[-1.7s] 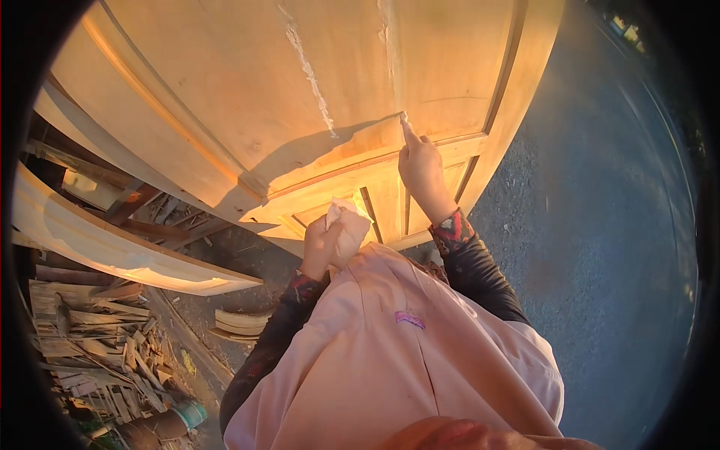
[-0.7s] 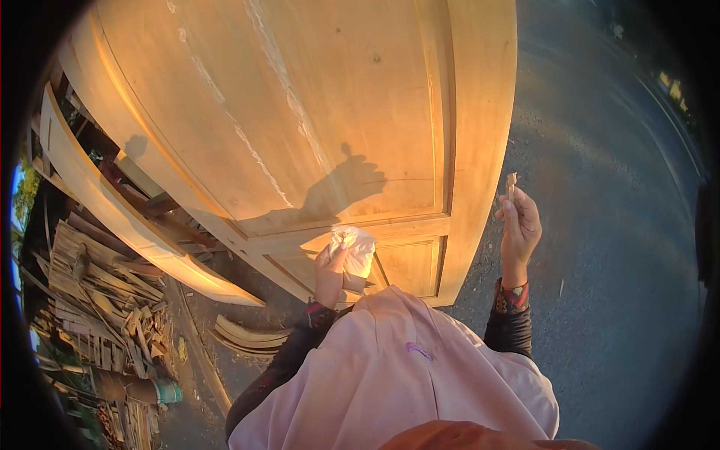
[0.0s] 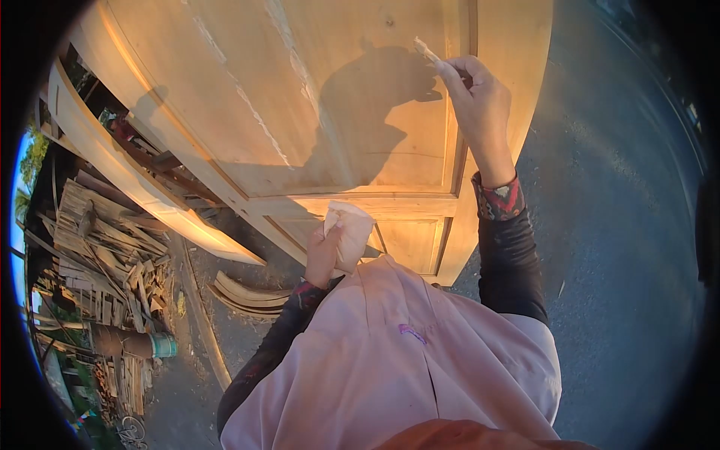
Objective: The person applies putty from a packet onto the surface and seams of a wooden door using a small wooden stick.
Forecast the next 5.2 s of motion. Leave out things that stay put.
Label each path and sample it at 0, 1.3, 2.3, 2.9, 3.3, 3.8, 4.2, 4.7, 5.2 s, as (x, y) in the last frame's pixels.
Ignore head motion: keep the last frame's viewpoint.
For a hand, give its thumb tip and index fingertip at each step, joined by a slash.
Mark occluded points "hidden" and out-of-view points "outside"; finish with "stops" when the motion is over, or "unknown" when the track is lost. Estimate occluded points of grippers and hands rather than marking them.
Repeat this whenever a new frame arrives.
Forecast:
small wooden stick: (430, 53) (404, 40) (399, 23) (438, 92) (482, 219) (455, 263) (433, 295) (513, 290) (496, 226)
plastic putty packet: (350, 233) (312, 222) (313, 228) (311, 232) (314, 233) (321, 236) (318, 242) (339, 294) (386, 234)
left hand: (339, 224)/(347, 222) (303, 211)/(311, 208) (302, 217)/(311, 214) (303, 220)/(311, 217) (307, 220)/(313, 217) (316, 221)/(323, 221) (316, 225)/(321, 225) (328, 282)/(332, 278) (376, 232)/(378, 223)
right hand: (441, 65)/(447, 67) (407, 49)/(428, 67) (402, 31)/(420, 55) (441, 98)/(449, 122) (482, 222)/(483, 236) (455, 268)/(459, 277) (433, 300)/(435, 308) (515, 296)/(514, 298) (494, 231)/(491, 231)

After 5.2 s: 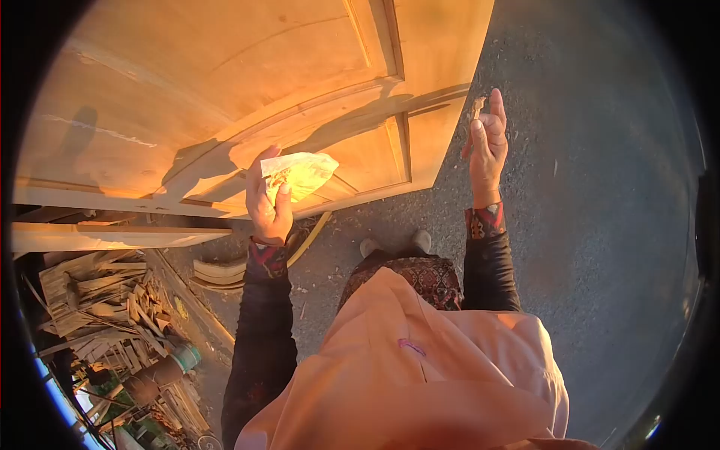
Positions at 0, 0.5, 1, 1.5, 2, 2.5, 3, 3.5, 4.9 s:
small wooden stick: (477, 111) (439, 94) (417, 92) (411, 99) (407, 103) (411, 100) (398, 105) (422, 107) (412, 109)
plastic putty packet: (298, 177) (315, 132) (317, 137) (314, 144) (313, 151) (315, 154) (315, 133) (315, 139) (313, 129)
left hand: (281, 180)/(281, 163) (300, 136)/(296, 125) (303, 138)/(297, 125) (303, 146)/(298, 130) (302, 151)/(297, 141) (300, 152)/(294, 141) (293, 134)/(291, 123) (301, 140)/(296, 125) (290, 131)/(290, 121)
right hand: (476, 121)/(471, 120) (444, 108)/(444, 102) (423, 106)/(426, 89) (419, 111)/(418, 92) (428, 119)/(423, 106) (426, 111)/(420, 97) (422, 117)/(419, 104) (433, 122)/(427, 109) (436, 124)/(423, 108)

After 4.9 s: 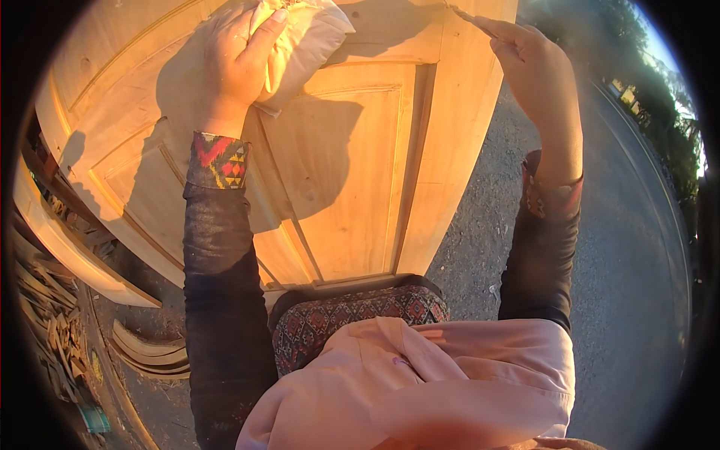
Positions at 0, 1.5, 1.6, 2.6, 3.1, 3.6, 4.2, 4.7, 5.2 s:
small wooden stick: (462, 15) (470, 43) (469, 42) (465, 42) (458, 84) (441, 66) (448, 76) (444, 68) (449, 69)
plastic putty packet: (299, 45) (294, 49) (295, 50) (296, 53) (296, 57) (295, 60) stops
left hand: (270, 18)/(273, 22) (267, 14)/(275, 9) (268, 14)/(275, 10) (272, 15)/(276, 9) (272, 15)/(277, 8) (276, 10)/(279, 5) (274, 12)/(280, 7) (280, 11)/(289, 9) (270, 16)/(271, 8)
right hand: (496, 37)/(477, 15) (477, 47)/(484, 59) (479, 47)/(488, 60) (476, 68)/(470, 46) (466, 106)/(463, 85) (447, 99)/(439, 74) (460, 102)/(452, 81) (448, 100)/(445, 79) (460, 78)/(461, 82)

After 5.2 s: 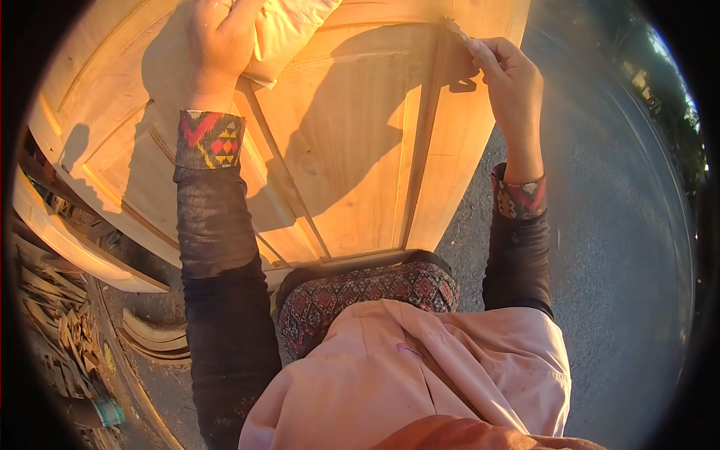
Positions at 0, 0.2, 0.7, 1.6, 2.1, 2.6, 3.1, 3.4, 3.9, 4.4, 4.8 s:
small wooden stick: (461, 34) (461, 33) (454, 25) (463, 31) (463, 28) (463, 28) (522, 64) (480, 60) (485, 50) (480, 53) (464, 85)
plastic putty packet: (288, 29) (286, 29) (284, 33) (286, 26) (281, 35) (282, 34) (280, 24) (273, 26) (267, 29) (265, 33) (251, 32)
left hand: outside outside outside outside outside outside outside outside outside outside (216, 3)/outside
right hand: (474, 43)/(475, 48) (472, 40)/(476, 55) (459, 38)/(466, 60) (471, 54)/(468, 33) (477, 55)/(468, 32) (479, 51)/(468, 31) (523, 88)/(520, 68) (479, 86)/(482, 63) (492, 80)/(486, 57) (499, 77)/(487, 55) (494, 105)/(483, 83)

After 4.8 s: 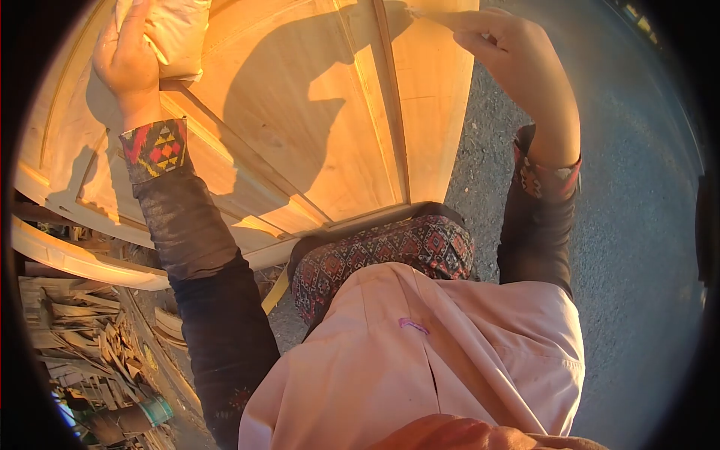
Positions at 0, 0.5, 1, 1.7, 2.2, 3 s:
small wooden stick: (420, 13) (459, 81) (445, 64) (441, 55) (451, 54) (448, 54)
plastic putty packet: (177, 32) (167, 33) (167, 38) (171, 39) (175, 47) (175, 43)
left hand: (132, 24)/outside (123, 38)/outside (124, 29)/outside (141, 10)/outside (140, 6)/outside outside
right hand: (464, 30)/(445, 7) (460, 104)/(459, 82) (452, 94)/(443, 71) (446, 87)/(439, 63) (460, 91)/(453, 68) (460, 89)/(457, 64)

